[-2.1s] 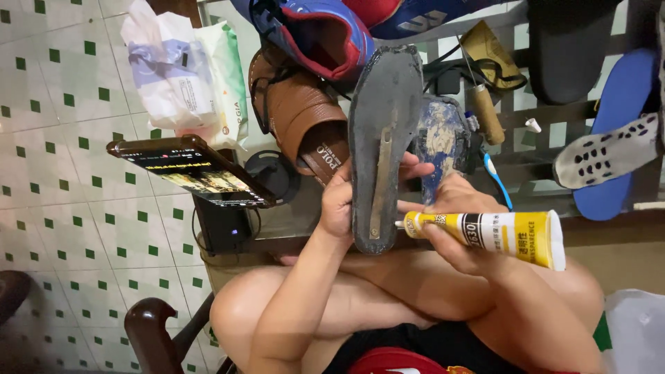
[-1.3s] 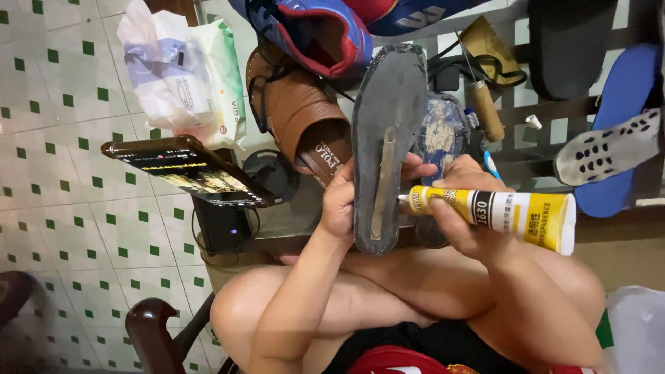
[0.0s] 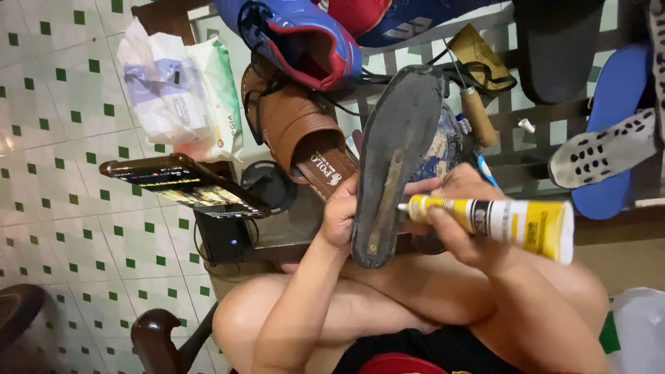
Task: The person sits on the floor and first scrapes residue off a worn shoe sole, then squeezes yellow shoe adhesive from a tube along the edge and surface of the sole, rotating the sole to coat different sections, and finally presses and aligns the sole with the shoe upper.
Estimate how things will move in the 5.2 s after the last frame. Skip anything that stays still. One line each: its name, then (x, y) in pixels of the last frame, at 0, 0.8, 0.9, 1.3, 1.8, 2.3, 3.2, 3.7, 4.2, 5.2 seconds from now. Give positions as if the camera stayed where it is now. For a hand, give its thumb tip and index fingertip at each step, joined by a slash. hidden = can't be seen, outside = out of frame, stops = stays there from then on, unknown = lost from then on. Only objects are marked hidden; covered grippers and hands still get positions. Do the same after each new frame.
yellow and white glue tube: (494, 221) (505, 205) (495, 220) (493, 219) (502, 204) (513, 201) (513, 200) (519, 198) (519, 198) (504, 214)
right hand: (437, 208)/(440, 193) (447, 195)/(459, 181) (437, 206)/(443, 191) (431, 206)/(432, 194) (445, 192)/(457, 180) (456, 183)/(471, 171) (456, 184)/(473, 171) (468, 179)/(483, 169) (461, 180)/(480, 168) (454, 191)/(470, 179)

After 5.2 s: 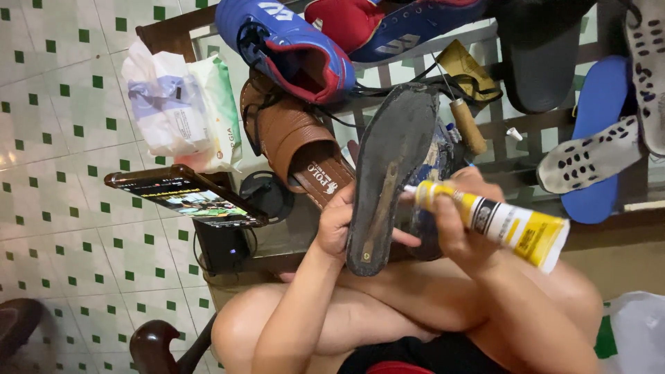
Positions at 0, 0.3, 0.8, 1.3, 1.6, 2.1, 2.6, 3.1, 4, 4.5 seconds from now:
yellow and white glue tube: (492, 219) (495, 215) (483, 229) (508, 204) (502, 206) (516, 212) (505, 211) (518, 192) (515, 195) (513, 198)
right hand: (443, 198)/(457, 186) (441, 196)/(455, 183) (436, 208)/(441, 196) (458, 183)/(475, 173) (456, 185)/(472, 176) (468, 189)/(483, 178) (455, 191)/(472, 179) (468, 174)/(487, 163) stops

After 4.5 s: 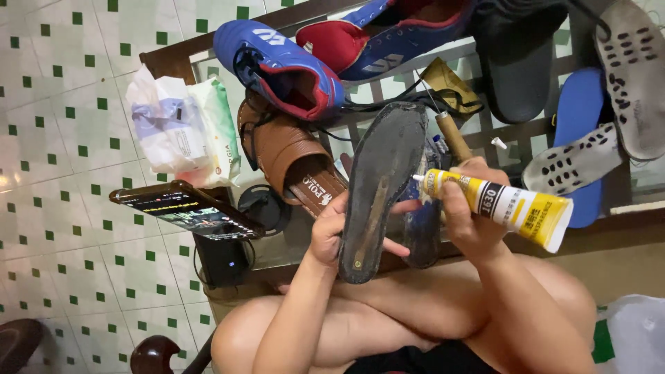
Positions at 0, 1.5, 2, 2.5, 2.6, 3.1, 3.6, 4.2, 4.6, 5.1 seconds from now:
dark grey shoe sole: (379, 190) (382, 191) (381, 190) (383, 191) (383, 192) (387, 197) (389, 197) (393, 201) (389, 200) (385, 196)
yellow and white glue tube: (496, 202) (501, 199) (500, 198) (510, 187) (514, 179) (514, 178) (536, 171) (530, 159) (521, 164) (506, 177)
left hand: (360, 214)/(385, 175) (359, 215)/(386, 177) (360, 214)/(385, 175) (362, 217)/(387, 178) (361, 216)/(387, 179) (364, 216)/(393, 184) (367, 220)/(396, 185) (365, 221)/(402, 190) (366, 221)/(398, 189) (359, 217)/(394, 184)
right hand: (454, 182)/(470, 169) (454, 180)/(470, 171) (453, 181)/(468, 173) (462, 168)/(477, 159) (465, 160)/(483, 150) (468, 161)/(485, 153) (486, 154)/(500, 144) (483, 145)/(497, 136) (476, 153)/(492, 143) (464, 163)/(478, 156)

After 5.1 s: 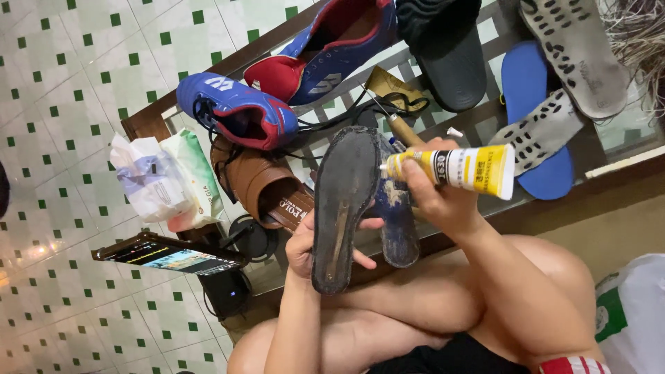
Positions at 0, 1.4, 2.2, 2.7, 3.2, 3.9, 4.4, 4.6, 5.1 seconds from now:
dark grey shoe sole: (343, 208) (343, 209) (347, 211) (349, 212) (356, 211) (357, 212) (348, 210) (347, 211) (343, 208)
yellow and white glue tube: (449, 168) (455, 150) (458, 145) (457, 145) (458, 148) (454, 149) (452, 152) (455, 147) (449, 168)
left hand: (321, 232)/(351, 194) (323, 230)/(354, 193) (323, 233)/(360, 199) (328, 235)/(365, 203) (333, 235)/(369, 206) (335, 234)/(369, 206) (328, 234)/(362, 204) (324, 234)/(361, 204) (322, 229)/(356, 195)
right hand: (408, 163)/(419, 154) (414, 144)/(424, 132) (415, 141)/(427, 130) (414, 140)/(426, 128) (415, 140)/(427, 129) (413, 143)/(424, 130) (412, 149)/(424, 138) (413, 144)/(424, 134) (402, 164)/(414, 151)

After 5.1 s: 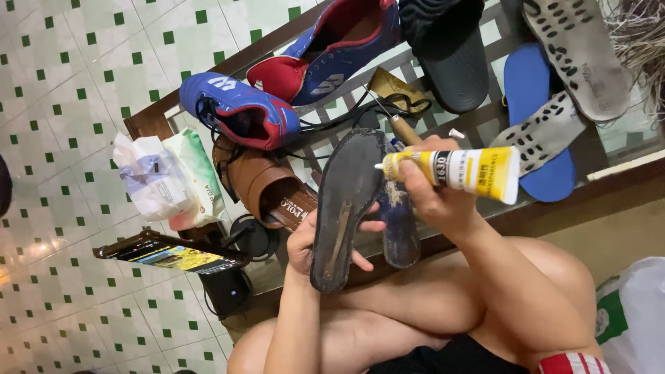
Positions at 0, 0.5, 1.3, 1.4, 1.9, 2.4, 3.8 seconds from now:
dark grey shoe sole: (344, 209) (346, 209) (358, 213) (358, 213) (352, 211) (349, 211) (305, 242)
yellow and white glue tube: (451, 169) (427, 170) (447, 149) (450, 147) (433, 164) (407, 180) (514, 125)
left hand: (323, 230)/(358, 195) (326, 230)/(360, 194) (337, 231)/(370, 200) (337, 232)/(370, 201) (334, 229)/(364, 197) (333, 228)/(362, 192) (291, 268)/(307, 213)
right hand: (404, 165)/(416, 152) (388, 166)/(395, 156) (407, 146)/(415, 137) (407, 146)/(417, 137) (399, 161)/(405, 151) (378, 177)/(385, 167) (500, 120)/(491, 122)

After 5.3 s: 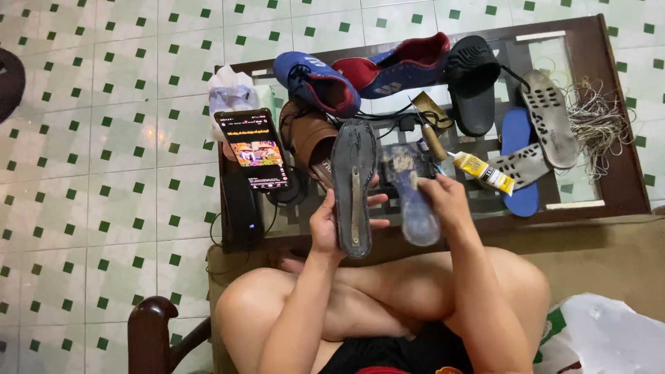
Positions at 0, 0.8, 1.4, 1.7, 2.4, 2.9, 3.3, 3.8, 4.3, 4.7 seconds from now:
dark grey shoe sole: (354, 187) (371, 194) (382, 198) (383, 182) (368, 154) (368, 149) (375, 140) (376, 153) stops
black sandal upper with worn blue underside: (412, 191) (430, 165) (442, 161) (439, 149) (406, 139) (417, 133) (415, 128) (399, 143) stops
left hand: (328, 188)/(362, 170) (348, 203)/(377, 184) (337, 191)/(395, 184) (345, 172)/(404, 177) (345, 157)/(380, 152) (348, 151)/(379, 147) (380, 165)/(366, 137) (365, 170)/(378, 143) (363, 170)/(386, 148) (364, 171)/(386, 148)
right hand: (423, 181)/(414, 181) (480, 162)/(434, 158) (469, 160)/(437, 145) (500, 145)/(418, 147) (450, 126)/(410, 121) (458, 112)/(395, 120) (432, 158)/(416, 116) (382, 193)/(398, 133) (376, 187)/(397, 129) (376, 186)/(397, 129)

